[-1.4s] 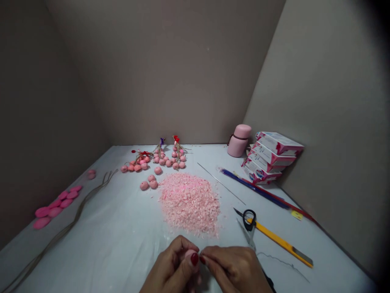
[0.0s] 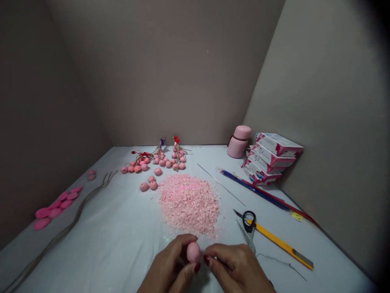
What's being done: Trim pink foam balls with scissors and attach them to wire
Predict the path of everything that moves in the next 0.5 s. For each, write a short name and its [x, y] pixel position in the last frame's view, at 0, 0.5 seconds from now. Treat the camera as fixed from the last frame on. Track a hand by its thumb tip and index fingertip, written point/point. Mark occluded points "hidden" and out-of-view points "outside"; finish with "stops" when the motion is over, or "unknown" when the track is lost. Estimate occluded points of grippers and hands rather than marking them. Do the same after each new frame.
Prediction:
pink foam ball: [193, 252] [191, 267]
thin bent wire: [269, 257] [267, 241]
left hand: [200, 261]/[197, 248] [197, 246]/[187, 281]
right hand: [210, 258]/[207, 277] [211, 264]/[201, 267]

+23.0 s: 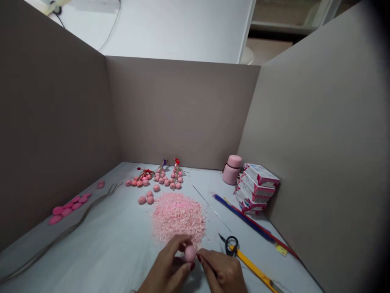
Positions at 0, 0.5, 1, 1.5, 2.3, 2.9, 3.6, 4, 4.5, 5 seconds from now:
thin bent wire: [255, 272] [247, 269] [257, 270] [250, 285] [269, 271] [271, 276] [267, 274] [254, 273] [256, 273] [202, 253]
left hand: [193, 260]/[192, 240] [192, 257]/[193, 253] [190, 247]/[192, 267] [194, 266]/[195, 250] [190, 249]/[193, 259] [187, 243]/[192, 263] [191, 244]/[190, 265] [194, 264]/[196, 248] [195, 262]/[195, 252] [184, 239]/[193, 243]
right hand: [204, 258]/[196, 261] [206, 258]/[196, 261] [206, 262]/[197, 267] [199, 254]/[193, 266] [205, 262]/[196, 266] [205, 265]/[197, 271] [207, 265]/[198, 271] [209, 261]/[201, 268] [209, 261]/[200, 266] [214, 258]/[205, 260]

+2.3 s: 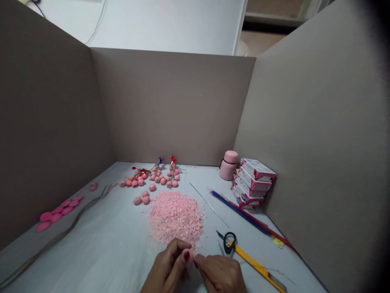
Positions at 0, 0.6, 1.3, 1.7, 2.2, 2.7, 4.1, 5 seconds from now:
pink foam ball: [189, 259] [188, 259] [187, 259] [188, 256] [188, 256] [183, 250] [187, 248] [189, 253]
thin bent wire: [268, 268] [270, 272] [266, 270] [253, 271] [255, 271] [200, 253] stops
left hand: [188, 250]/[191, 259] [184, 244]/[191, 263] [188, 245]/[188, 266] [192, 265]/[193, 248] [193, 263]/[193, 253] [181, 240]/[191, 243] [188, 251]/[190, 242] [191, 257]/[193, 246]
right hand: [203, 262]/[194, 266] [204, 266]/[196, 272] [206, 265]/[196, 272] [207, 260]/[199, 268] [207, 260]/[198, 266] [212, 258]/[204, 260] [211, 261]/[202, 259] [206, 253]/[201, 266]

